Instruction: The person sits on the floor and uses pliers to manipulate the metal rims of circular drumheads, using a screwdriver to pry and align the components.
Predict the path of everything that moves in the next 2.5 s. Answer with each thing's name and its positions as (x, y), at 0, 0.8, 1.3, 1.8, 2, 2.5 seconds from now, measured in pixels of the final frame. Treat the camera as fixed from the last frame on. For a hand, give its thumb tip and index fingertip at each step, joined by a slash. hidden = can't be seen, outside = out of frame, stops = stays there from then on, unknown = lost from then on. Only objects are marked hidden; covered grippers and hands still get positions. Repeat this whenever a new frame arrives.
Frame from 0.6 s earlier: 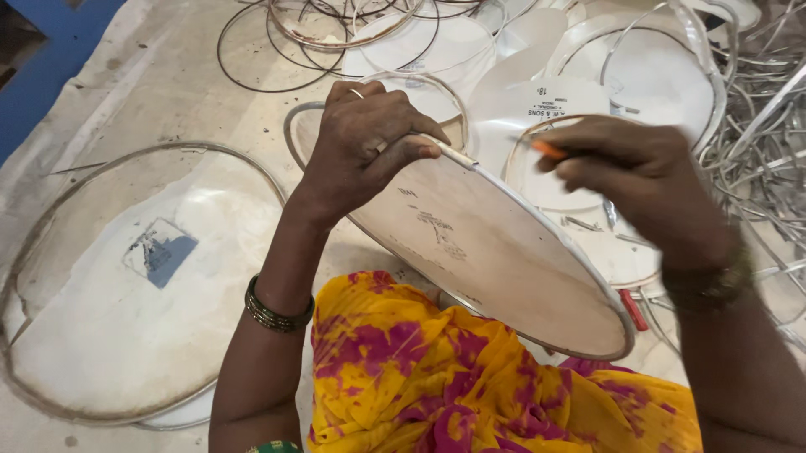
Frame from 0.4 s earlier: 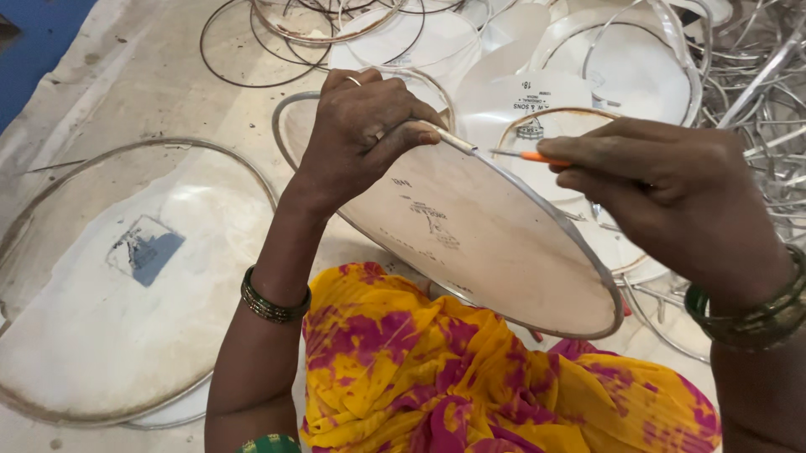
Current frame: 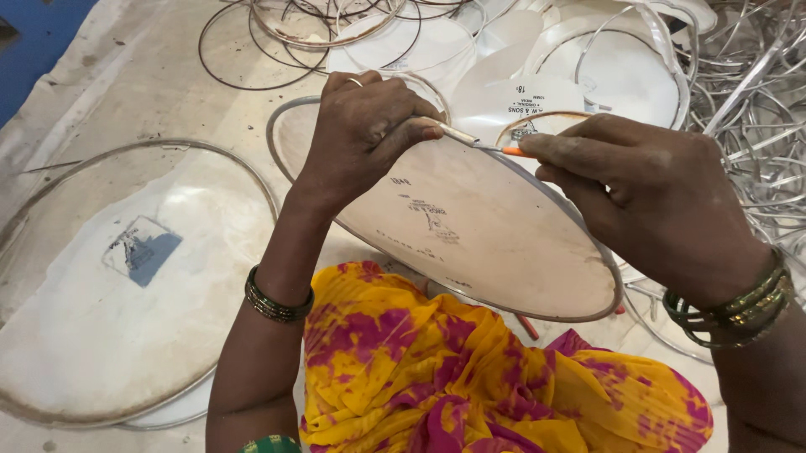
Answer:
beige drumhead with metal rim: (445, 209) (443, 183) (425, 168) (432, 175) stops
orange-handled screwdriver: (519, 152) (496, 109) (473, 90) (530, 101) (525, 101) (520, 95)
left hand: (444, 133)/(431, 128) (441, 89)/(423, 89) (420, 70)/(407, 68) (444, 68)/(432, 67) (448, 72)/(438, 71) (455, 79)/(444, 77)
right hand: (542, 179)/(530, 148) (516, 133)/(502, 102) (481, 104)/(482, 82) (554, 117)/(544, 104) (555, 118)/(544, 107) (546, 115)/(538, 101)

